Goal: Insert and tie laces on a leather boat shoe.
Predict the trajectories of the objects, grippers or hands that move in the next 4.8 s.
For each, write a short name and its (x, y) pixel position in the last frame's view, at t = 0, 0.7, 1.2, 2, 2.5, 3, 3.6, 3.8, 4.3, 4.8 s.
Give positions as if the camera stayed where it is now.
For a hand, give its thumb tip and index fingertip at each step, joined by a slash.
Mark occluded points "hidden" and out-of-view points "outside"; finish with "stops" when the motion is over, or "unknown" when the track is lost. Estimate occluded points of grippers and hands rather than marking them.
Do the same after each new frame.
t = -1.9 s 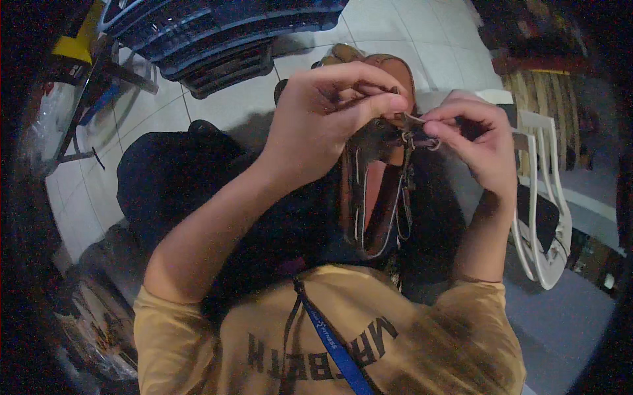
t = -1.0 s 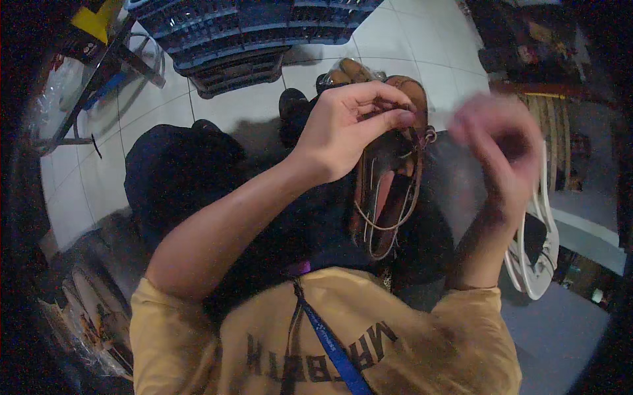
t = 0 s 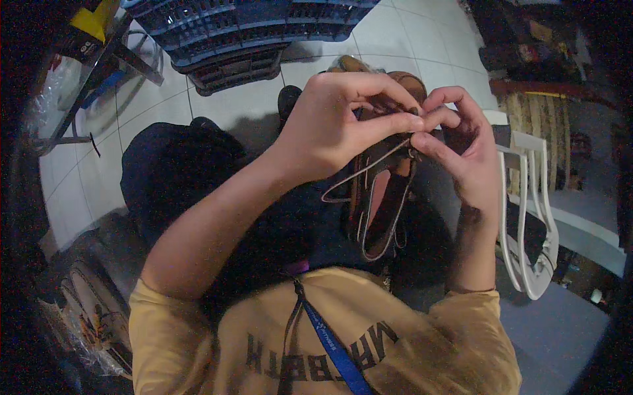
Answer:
brown leather shoelace: (396, 150) (415, 135) (414, 124) (410, 118) (397, 137) (407, 122) (414, 140) (412, 137) (415, 133) (413, 145)
left hand: (409, 127)/(409, 111) (392, 130)/(399, 89) (398, 127)/(381, 86) (404, 121)/(379, 93) (400, 120)/(386, 94) (403, 130)/(398, 96) (403, 141)/(393, 120) (396, 136)/(389, 105) (401, 145)/(410, 95) (402, 138)/(399, 86)
right hand: (413, 140)/(425, 103) (418, 142)/(442, 113) (418, 139)/(438, 123) (414, 130)/(431, 117) (408, 135)/(415, 123) (413, 133)/(418, 123) (420, 146)/(421, 136) (419, 149)/(421, 138) (413, 141)/(418, 128) (408, 139)/(412, 123)

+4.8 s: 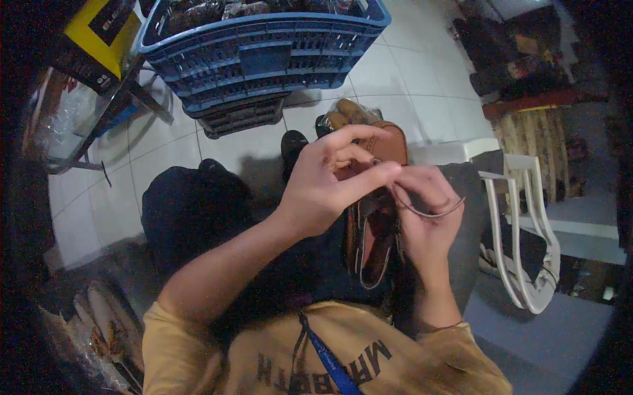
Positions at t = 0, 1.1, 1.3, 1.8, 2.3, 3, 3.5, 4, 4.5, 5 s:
brown leather boat shoe: (376, 203) (368, 204) (374, 201) (383, 191) (375, 205) stops
brown leather shoelace: (396, 188) (384, 184) (391, 185) (397, 177) (386, 175) (380, 182) (385, 183) (385, 183) (383, 187) (384, 193)
left hand: (385, 182)/(382, 135) (375, 196)/(391, 168) (383, 194)/(391, 177) (388, 188)/(390, 172) (360, 191)/(383, 178) (353, 189)/(373, 174) (367, 195)/(386, 167) (367, 195)/(385, 179) (371, 201)/(382, 176) (367, 191)/(384, 174)
right hand: (391, 182)/(394, 168) (387, 187)/(389, 159) (389, 191)/(394, 168) (389, 184)/(395, 172) (383, 194)/(387, 180) (386, 194)/(383, 184) stops

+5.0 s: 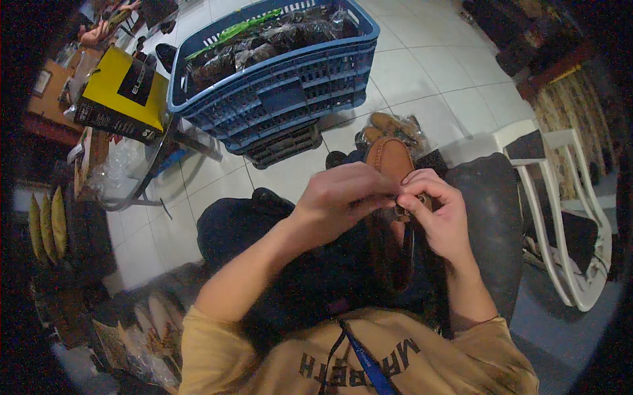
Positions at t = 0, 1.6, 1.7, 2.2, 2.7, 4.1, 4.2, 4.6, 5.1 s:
brown leather shoelace: (399, 200) (388, 188) (387, 190) (392, 188) (389, 194) (387, 194) (389, 191) (390, 196) (389, 196)
left hand: (382, 201)/(393, 183) (374, 202)/(387, 159) (375, 200)/(382, 160) (377, 201)/(393, 172) (382, 205)/(384, 185) (377, 202)/(380, 171) (379, 201)/(383, 180) (376, 202)/(382, 186) (380, 200)/(385, 187)
right hand: (398, 200)/(401, 196) (394, 199)/(399, 189) (392, 198)/(399, 188) (391, 201)/(399, 191) (389, 199)/(395, 190) (390, 203)/(398, 194) (390, 201)/(400, 193) (392, 199)/(396, 192) (392, 193)/(392, 185)

